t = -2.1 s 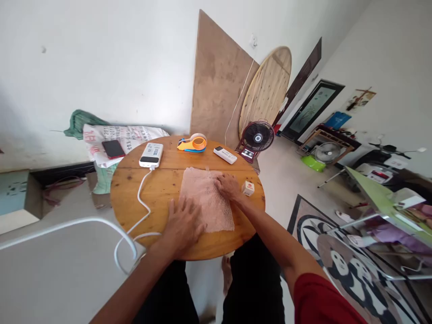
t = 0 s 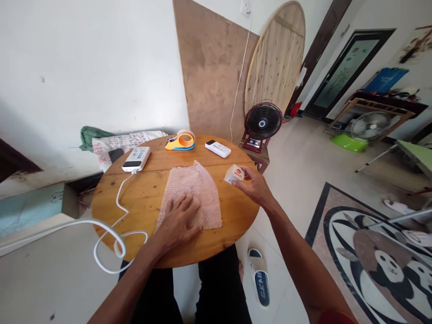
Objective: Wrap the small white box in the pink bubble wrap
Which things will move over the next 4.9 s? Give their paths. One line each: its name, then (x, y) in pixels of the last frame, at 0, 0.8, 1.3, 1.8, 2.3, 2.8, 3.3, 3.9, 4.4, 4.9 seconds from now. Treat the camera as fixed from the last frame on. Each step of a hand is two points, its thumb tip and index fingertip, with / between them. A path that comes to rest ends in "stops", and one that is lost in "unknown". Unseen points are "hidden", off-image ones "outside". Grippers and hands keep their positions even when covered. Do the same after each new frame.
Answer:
small white box with red logo: (234, 176) (199, 193) (191, 202) (190, 202) (190, 202) (190, 203) (190, 203) (190, 203) (190, 199) (190, 198)
left hand: (199, 225)/(201, 205) (182, 228)/(181, 210) (183, 227)/(177, 203) (182, 228)/(176, 202) (182, 228)/(176, 203) (176, 236)/(182, 227) (177, 228)/(179, 233) (177, 217)/(181, 205) (176, 227)/(181, 229) (184, 202)/(183, 204)
right hand: (234, 182)/(236, 169) (198, 200)/(197, 188) (196, 210)/(191, 191) (196, 210)/(192, 195) (195, 211)/(191, 192) (197, 205)/(194, 189) (199, 199)/(198, 189) (209, 186)/(202, 185) (197, 203)/(193, 189) (209, 190)/(201, 183)

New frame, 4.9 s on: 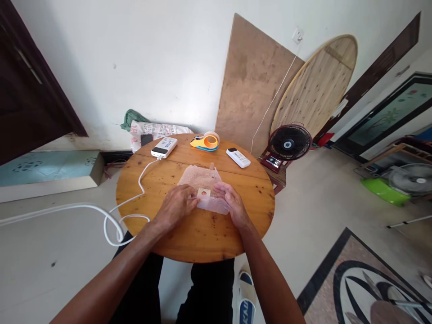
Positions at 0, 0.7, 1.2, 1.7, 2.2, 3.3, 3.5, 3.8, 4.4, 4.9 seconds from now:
small white box with red logo: (203, 197) (204, 203) (203, 204) (203, 204) (203, 204) (192, 203) stops
pink bubble wrap sheet: (205, 190) (201, 194) (202, 194) (202, 195) (201, 195) (192, 195) stops
left hand: (197, 199)/(195, 200) (202, 200)/(197, 202) (200, 201)/(195, 203) (200, 202)/(197, 201) (203, 200)/(202, 199) (178, 197)/(181, 193) (178, 197)/(176, 192) (178, 200)/(169, 196) (180, 199)/(174, 205) (181, 198)/(176, 203)
right hand: (225, 195)/(218, 185) (214, 201)/(216, 205) (213, 200)/(218, 205) (214, 199)/(217, 203) (215, 199)/(218, 203) (205, 208)/(204, 207) (205, 208)/(204, 209) (205, 211)/(204, 210) (207, 208)/(202, 208) (206, 207)/(198, 208)

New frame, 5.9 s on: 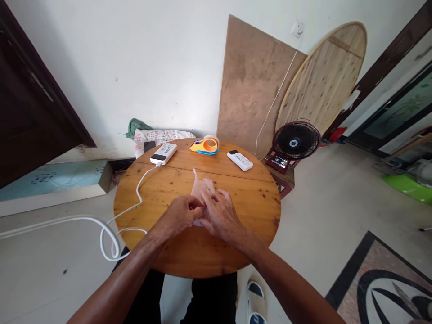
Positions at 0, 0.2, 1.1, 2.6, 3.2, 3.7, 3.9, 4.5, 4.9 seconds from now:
small white box with red logo: hidden hidden (208, 217) hidden (196, 218) hidden hidden hidden hidden
pink bubble wrap sheet: (203, 195) (202, 196) (208, 203) (204, 198) (199, 199) (198, 196) (199, 197) stops
left hand: (201, 210)/(202, 214) (196, 216)/(203, 223) (198, 217)/(202, 223) (200, 219)/(203, 224) (194, 220)/(200, 211) (198, 211)/(196, 214) stops
right hand: (200, 218)/(199, 193) (206, 219)/(203, 191) (219, 205)/(218, 204) (206, 203)/(212, 188) (208, 218)/(203, 191) (200, 223)/(197, 191) (208, 215)/(200, 192) (211, 185)/(210, 188) (219, 182)/(214, 182)

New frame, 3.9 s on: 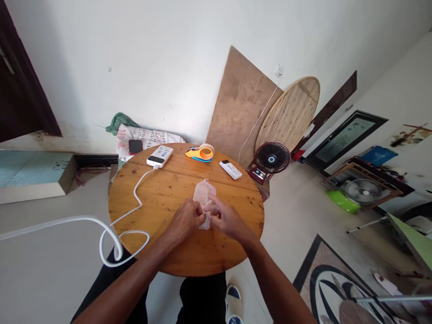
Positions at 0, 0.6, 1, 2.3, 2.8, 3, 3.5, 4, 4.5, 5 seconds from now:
pink bubble wrap sheet: (205, 202) (204, 201) (204, 202) (204, 202) (203, 202) (204, 202) (205, 202) (205, 208) (203, 220) (199, 223)
left hand: (202, 215)/(200, 218) (200, 215)/(200, 217) (199, 216)/(200, 217) (202, 217)/(210, 213) (202, 216)/(210, 214) (203, 217)/(207, 218) (202, 216)/(208, 213) (201, 215)/(198, 203) (201, 218)/(200, 213) (189, 229)/(201, 213)
right hand: (213, 218)/(207, 197) (214, 191)/(212, 193) (218, 188)/(213, 188) (207, 189)/(210, 192) (204, 191)/(207, 193) (205, 193)/(209, 194) (209, 193)/(214, 195) (212, 202)/(216, 203) (210, 224)/(205, 217) (209, 231)/(203, 229)

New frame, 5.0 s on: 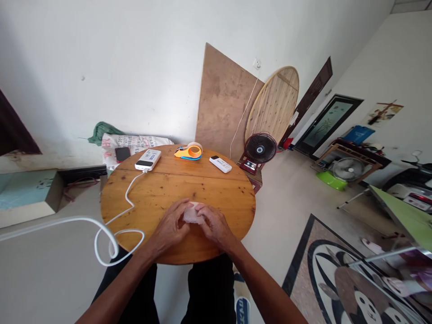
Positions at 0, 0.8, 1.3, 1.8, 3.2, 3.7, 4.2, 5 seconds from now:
left hand: (184, 222)/(193, 205) (202, 210)/(201, 213) (200, 203)/(202, 203) (198, 201)/(201, 200) (200, 207)/(200, 197) (203, 206)/(202, 201) (203, 206)/(200, 195) (203, 205)/(204, 203)
right hand: (202, 220)/(196, 218) (206, 205)/(205, 207) (203, 209)/(205, 197) (197, 218)/(200, 202) (199, 214)/(206, 193) (201, 215)/(207, 194) (207, 207)/(209, 191) (201, 203)/(197, 208)

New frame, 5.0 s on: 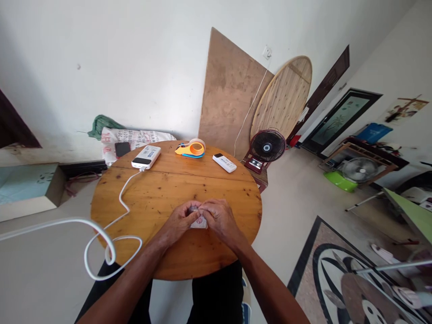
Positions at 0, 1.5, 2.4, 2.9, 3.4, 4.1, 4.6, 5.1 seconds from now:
small white box with red logo: (198, 219) (198, 216) (199, 214) (199, 212) (200, 210) (210, 202) stops
pink bubble wrap sheet: (198, 217) (198, 216) (199, 214) (197, 213) (198, 211) (208, 203) stops
left hand: (204, 213)/(205, 209) (196, 207)/(198, 202) (196, 206)/(198, 201) (186, 200)/(179, 191) (184, 202)/(177, 192) (187, 203)/(181, 194) (184, 205)/(183, 194) (184, 207)/(184, 195)
right hand: (201, 210)/(197, 216) (202, 220)/(197, 211) (202, 223)/(200, 207) (212, 225)/(219, 203) (201, 219)/(204, 194) (228, 221)/(232, 203) (230, 218)/(230, 205) (231, 218)/(231, 206)

